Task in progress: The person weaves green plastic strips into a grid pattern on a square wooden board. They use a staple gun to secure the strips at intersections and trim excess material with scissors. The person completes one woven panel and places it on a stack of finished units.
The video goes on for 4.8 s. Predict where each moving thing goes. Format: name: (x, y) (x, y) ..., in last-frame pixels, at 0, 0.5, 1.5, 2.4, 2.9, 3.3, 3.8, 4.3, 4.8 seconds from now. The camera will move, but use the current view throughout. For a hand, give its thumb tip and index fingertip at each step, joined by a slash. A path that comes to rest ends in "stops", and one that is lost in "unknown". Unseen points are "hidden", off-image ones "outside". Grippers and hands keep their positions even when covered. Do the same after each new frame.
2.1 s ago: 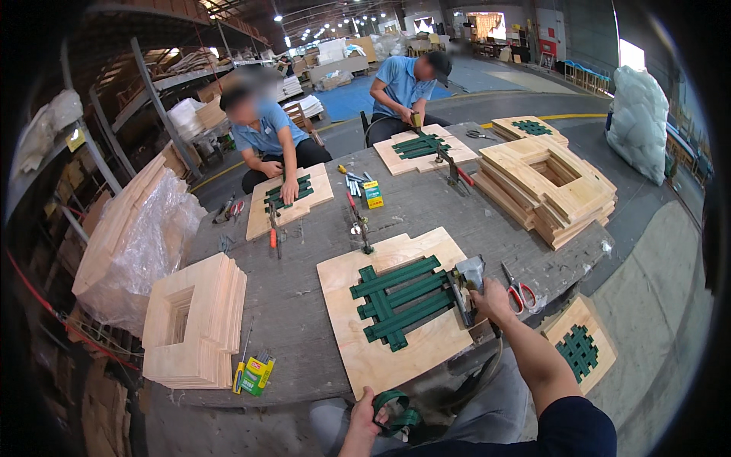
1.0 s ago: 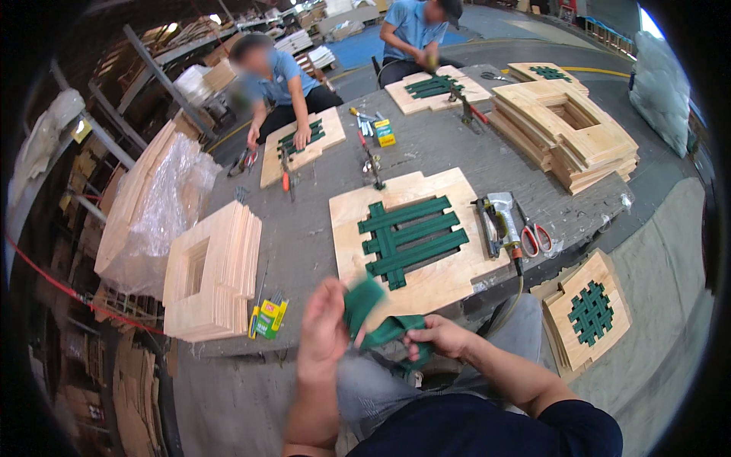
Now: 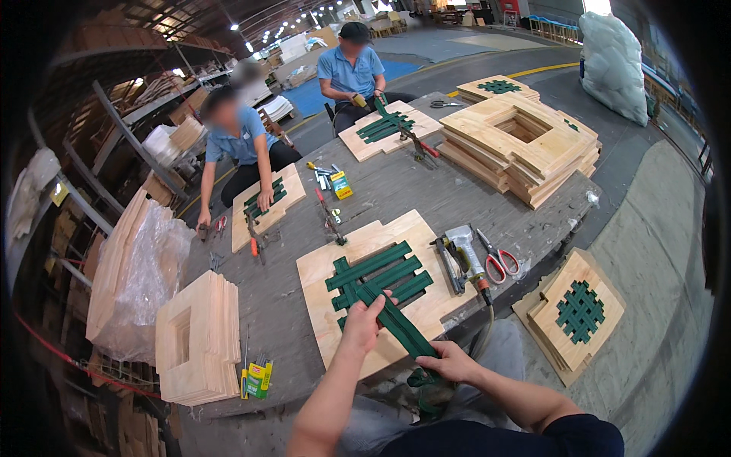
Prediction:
long green webbing strip: (402, 329) (425, 323) (413, 326) (420, 322) (415, 324) (407, 304) (415, 304) (421, 307) (421, 308)
left hand: (384, 297)/(391, 294) (409, 292)/(403, 288) (397, 277)/(396, 277) (392, 259)/(388, 258) (379, 247)/(379, 251) (375, 238)/(375, 238) (384, 248)/(383, 242) (381, 243)/(384, 246) (390, 250)/(388, 249)
right hand: (417, 359)/(416, 361) (441, 353)/(447, 344) (414, 287)/(398, 297) (401, 259)/(386, 269) (400, 255)/(385, 265) (397, 322)/(395, 321) (408, 335)/(407, 334) (394, 247)/(391, 241) (395, 246)/(394, 244)

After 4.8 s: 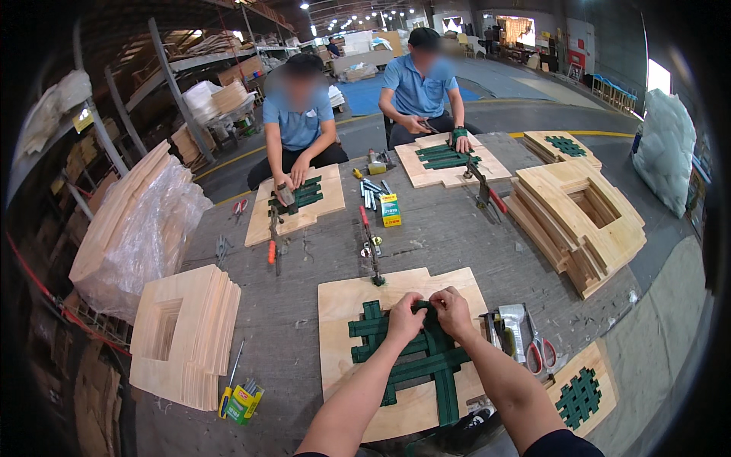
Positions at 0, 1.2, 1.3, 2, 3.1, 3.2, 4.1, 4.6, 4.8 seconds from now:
pneumatic staple gun: (511, 329) (511, 329) (511, 329) (508, 331) (446, 294) stops
right hand: (434, 301)/(433, 298) (421, 292)/(424, 290) (422, 292)/(424, 290) (511, 333)/(521, 331) (427, 289)/(433, 285) (426, 290)/(432, 286) stops

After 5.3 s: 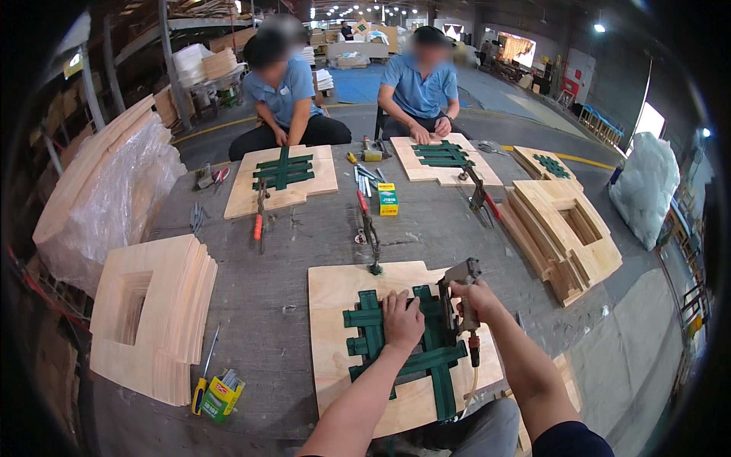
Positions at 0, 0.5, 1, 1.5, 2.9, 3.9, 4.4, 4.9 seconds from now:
pneumatic staple gun: (463, 295) (480, 312) (480, 309) (480, 309) (480, 309) (480, 309) (480, 309) (489, 310)
long green webbing strip: (441, 380) (441, 380) (434, 404) (442, 409) (444, 417) (436, 401) (435, 391) (445, 394)
left hand: (419, 309)/(419, 297) (427, 382)/(428, 381) (440, 418)/(436, 426) (442, 456)/outside (434, 412)/(458, 395) (443, 434)/(441, 422) (448, 406)/(448, 416) (455, 409)/(449, 420)
right hand: (450, 284)/(455, 284) (478, 297)/(477, 305) (480, 368)/(479, 362) (441, 395)/(436, 403) (452, 439)/(445, 444) (440, 431)/(441, 427) (438, 431)/(440, 428) (497, 315)/(502, 311)

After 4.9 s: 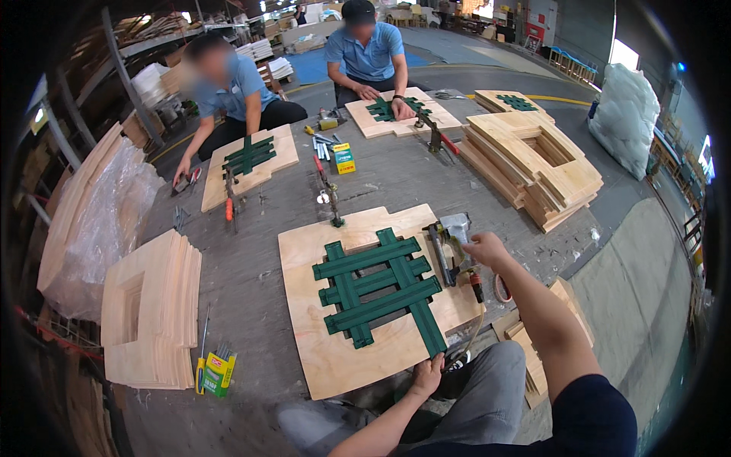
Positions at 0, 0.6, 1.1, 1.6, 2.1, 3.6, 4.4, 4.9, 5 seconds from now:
pneumatic staple gun: (455, 242) (478, 284) (452, 323) (446, 328) (434, 335) (445, 322) (457, 311) (465, 269) (476, 272)
long green webbing strip: (432, 337) (433, 335) (438, 337) (440, 338) (437, 335) (400, 338) (400, 335) (393, 349) (397, 352)
left hand: (443, 351)/(441, 363) (445, 348)/(440, 350) (448, 350)/(441, 343) (448, 352)/(444, 342) (443, 353)/(440, 346) (402, 280)/(409, 283) (402, 282)/(410, 286) (394, 281)/(403, 286) (394, 282)/(402, 289)
right hand: (465, 246)/(471, 242) (462, 277)/(469, 268) (437, 325)/(446, 328) (436, 333)/(445, 334) (425, 337)/(435, 334) (432, 329)/(440, 317) (441, 304)/(446, 302) (457, 259)/(471, 266) (474, 262)/(483, 263)

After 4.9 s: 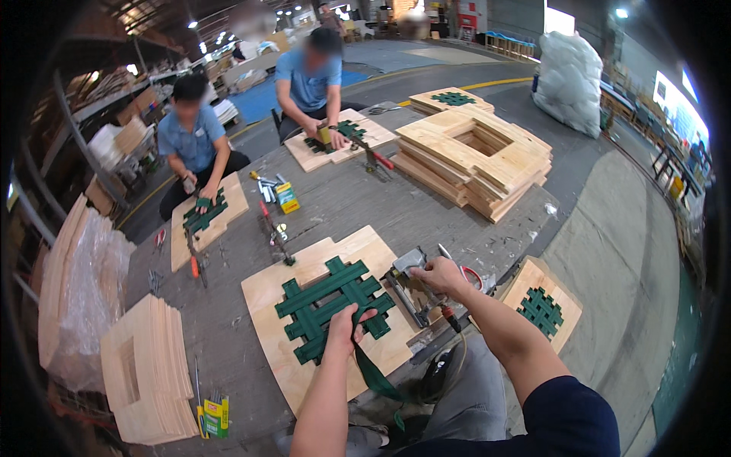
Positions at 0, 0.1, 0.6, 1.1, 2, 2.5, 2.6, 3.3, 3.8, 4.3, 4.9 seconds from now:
red-handled scissors: (467, 274) (467, 274) (456, 275) (411, 323) (392, 329) (469, 255) stops
long green webbing strip: (368, 366) (371, 368) (371, 372) (375, 370) (375, 375) (362, 385) (361, 384) (283, 378) (298, 452) (313, 437) (320, 397)
left hand: (355, 304)/(365, 307) (355, 304)/(364, 309) (344, 319)/(354, 324) (349, 310)/(356, 318) (351, 320)/(361, 329) (326, 366)/(333, 354) (320, 364)/(326, 350) (205, 338)/(206, 312) outside (276, 442)/(249, 403) (320, 395)/(335, 380)
right hand: (412, 270)/(430, 274) (430, 270)/(440, 268) (454, 292)/(456, 271) (421, 331)/(418, 313) (409, 336)/(402, 320) (469, 266)/(472, 254) (449, 278)/(450, 264) (343, 400)/(339, 391) (359, 410)/(363, 414) (381, 426)/(382, 427) (391, 428)/(375, 396)

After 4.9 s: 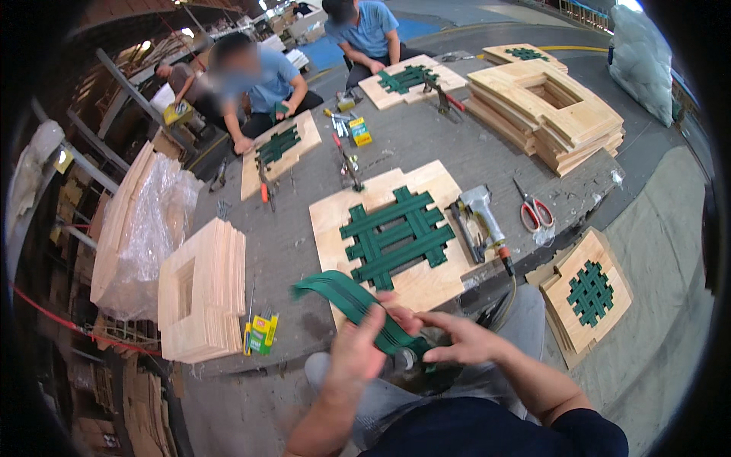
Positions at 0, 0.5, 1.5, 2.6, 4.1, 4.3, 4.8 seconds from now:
long green webbing strip: (365, 311) (387, 302) (410, 278) (412, 277) (409, 271) (415, 269) (416, 270)
left hand: (365, 304)/(384, 292) (362, 267)/(367, 259) (394, 241)/(388, 236) (378, 214)/(384, 219) (370, 216)/(367, 211) (373, 221)/(369, 211) (395, 222)/(385, 206)
right hand: (427, 359)/(419, 323) (430, 360)/(433, 359) (416, 294)/(416, 278) (404, 253)/(401, 236) (383, 205)/(383, 204) (387, 201)/(388, 200) (401, 181)/(401, 180)

